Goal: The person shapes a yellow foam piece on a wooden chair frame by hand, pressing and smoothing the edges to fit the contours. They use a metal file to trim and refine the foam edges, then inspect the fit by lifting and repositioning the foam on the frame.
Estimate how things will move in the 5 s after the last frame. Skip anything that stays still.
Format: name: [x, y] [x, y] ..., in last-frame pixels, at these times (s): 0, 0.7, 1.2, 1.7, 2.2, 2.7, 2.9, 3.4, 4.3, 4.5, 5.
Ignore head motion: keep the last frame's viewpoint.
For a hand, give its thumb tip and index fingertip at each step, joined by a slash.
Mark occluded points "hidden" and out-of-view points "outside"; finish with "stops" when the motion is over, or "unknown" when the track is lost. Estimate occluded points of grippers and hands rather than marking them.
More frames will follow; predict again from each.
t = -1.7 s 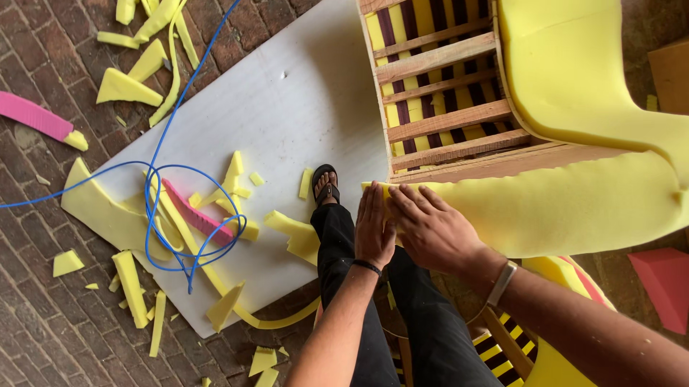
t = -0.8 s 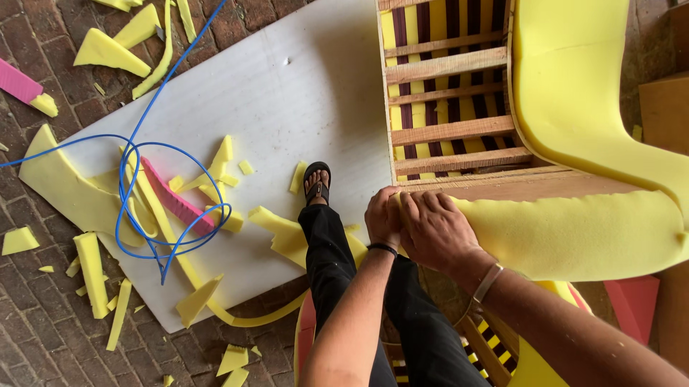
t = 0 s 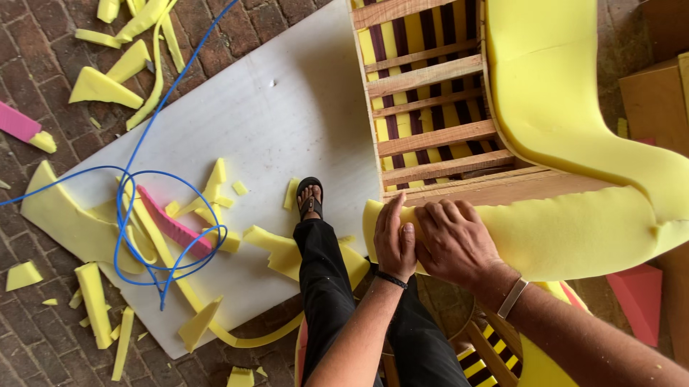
left hand: [408, 219]/[409, 196] [451, 222]/[445, 203] [478, 221]/[462, 189] [503, 237]/[487, 196] [398, 218]/[390, 202] [374, 203]/[372, 194] [373, 204]/[375, 201] [411, 221]/[411, 203] [531, 231]/[508, 186] [538, 237]/[510, 184] [537, 237]/[507, 201]
right hand: [417, 240]/[424, 210] [507, 223]/[524, 188] [501, 227]/[516, 191] [498, 227]/[515, 191] [501, 223]/[514, 197] [500, 221]/[514, 195] [499, 225]/[513, 200] [503, 217]/[513, 200] [623, 216]/[650, 183] [604, 216]/[623, 180] [590, 213]/[599, 194]

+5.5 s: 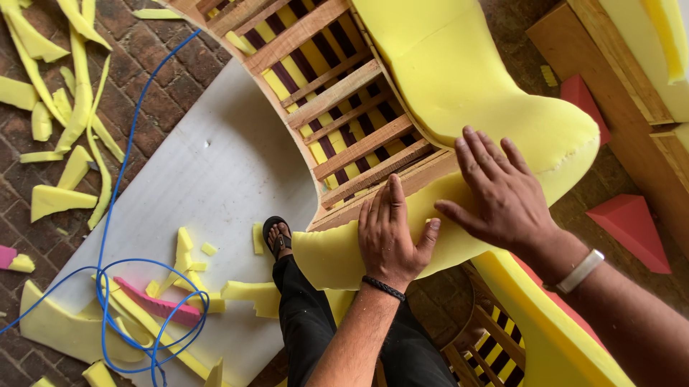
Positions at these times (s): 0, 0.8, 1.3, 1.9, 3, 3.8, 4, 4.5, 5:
left hand: [435, 219]/[393, 172] [426, 223]/[406, 191] [343, 227]/[319, 202] [176, 296]/[246, 207] unknown
right hand: [437, 205]/[449, 148] [423, 200]/[432, 157] [422, 186]/[428, 152] [367, 210]/[356, 192] outside unknown

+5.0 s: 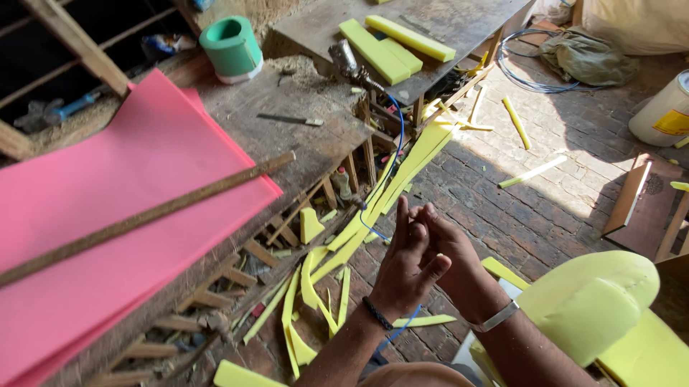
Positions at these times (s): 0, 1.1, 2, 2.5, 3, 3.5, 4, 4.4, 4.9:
left hand: [441, 265]/[421, 208] [498, 117]/[503, 108] [508, 24]/[545, 24] outside outside outside outside outside outside
right hand: [437, 206]/[420, 217] [471, 131]/[462, 145] [507, 43]/[491, 60] outside/[480, 4] outside/[477, 2] outside outside outside/[451, 3] outside/[447, 1]

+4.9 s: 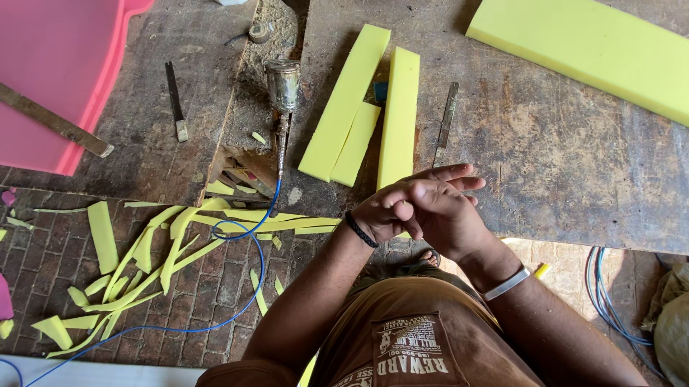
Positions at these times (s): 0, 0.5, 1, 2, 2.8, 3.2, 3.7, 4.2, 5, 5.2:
left hand: [395, 209]/[463, 172] [407, 183]/[420, 164] [382, 120]/[407, 144] [428, 101]/[446, 126] [466, 100]/[466, 79] [437, 105]/[463, 89] [449, 138]/[448, 109] [473, 173]/[447, 133] [413, 201]/[404, 193] [402, 202]/[394, 194]
right hand: [424, 181]/[393, 200] [450, 154]/[398, 161] [468, 161]/[424, 113] [511, 146]/[472, 100] [571, 98]/[485, 83] [560, 104]/[479, 94] [491, 114]/[462, 124] [469, 122]/[462, 150] [416, 179]/[431, 157] [425, 178]/[438, 152]

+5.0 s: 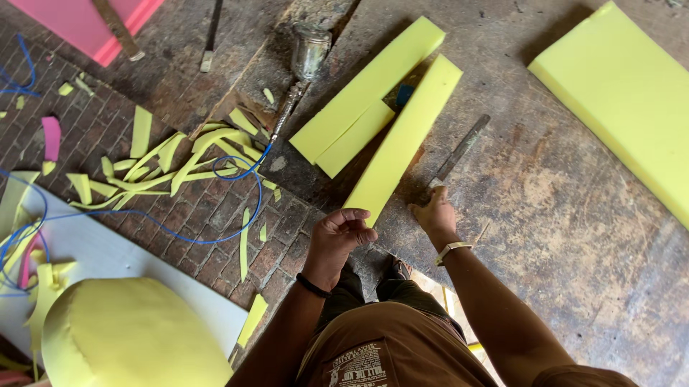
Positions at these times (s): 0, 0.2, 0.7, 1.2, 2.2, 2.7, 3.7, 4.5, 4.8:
long flat metal blade: [460, 152] [462, 151] [474, 134] [197, 159] outside outside outside outside outside
left hand: [371, 231]/[367, 219] [357, 228]/[356, 217] [285, 231]/[289, 222] [150, 259]/[157, 255] outside outside outside outside outside
right hand: [407, 205]/[434, 190] [417, 208]/[443, 188] [447, 190]/[444, 180] [208, 208]/[218, 208] outside outside outside outside outside

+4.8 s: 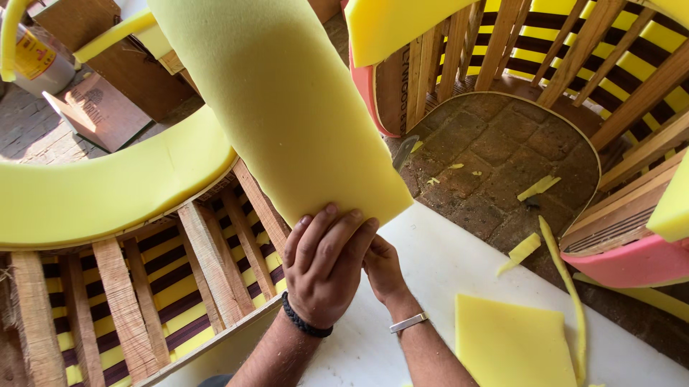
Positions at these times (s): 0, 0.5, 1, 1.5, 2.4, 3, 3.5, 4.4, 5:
long flat metal blade: [402, 156] [395, 135] [393, 162] [365, 188] [335, 236] [517, 161] [479, 172] [404, 166] [508, 185]
small yellow foam offcut: [364, 210] [352, 202] [365, 204] [381, 216] [426, 281] [446, 275] [394, 296] [397, 315] [397, 315]
left hand: [363, 235]/[373, 219] [350, 233]/[352, 223] [355, 238]/[356, 229] [357, 252]/[358, 240] [398, 302]/[403, 304] [417, 306]/[414, 299] [380, 317]/[370, 288] [330, 232]/[298, 203] [310, 334]/[311, 309]
right hand: [352, 230]/[341, 223] [357, 228]/[347, 226] [360, 235]/[354, 234] [351, 236]/[348, 233] [370, 241]/[361, 239] [472, 241]/[455, 234] [440, 250]/[439, 244] [354, 208]/[350, 200] [435, 301]/[453, 300]

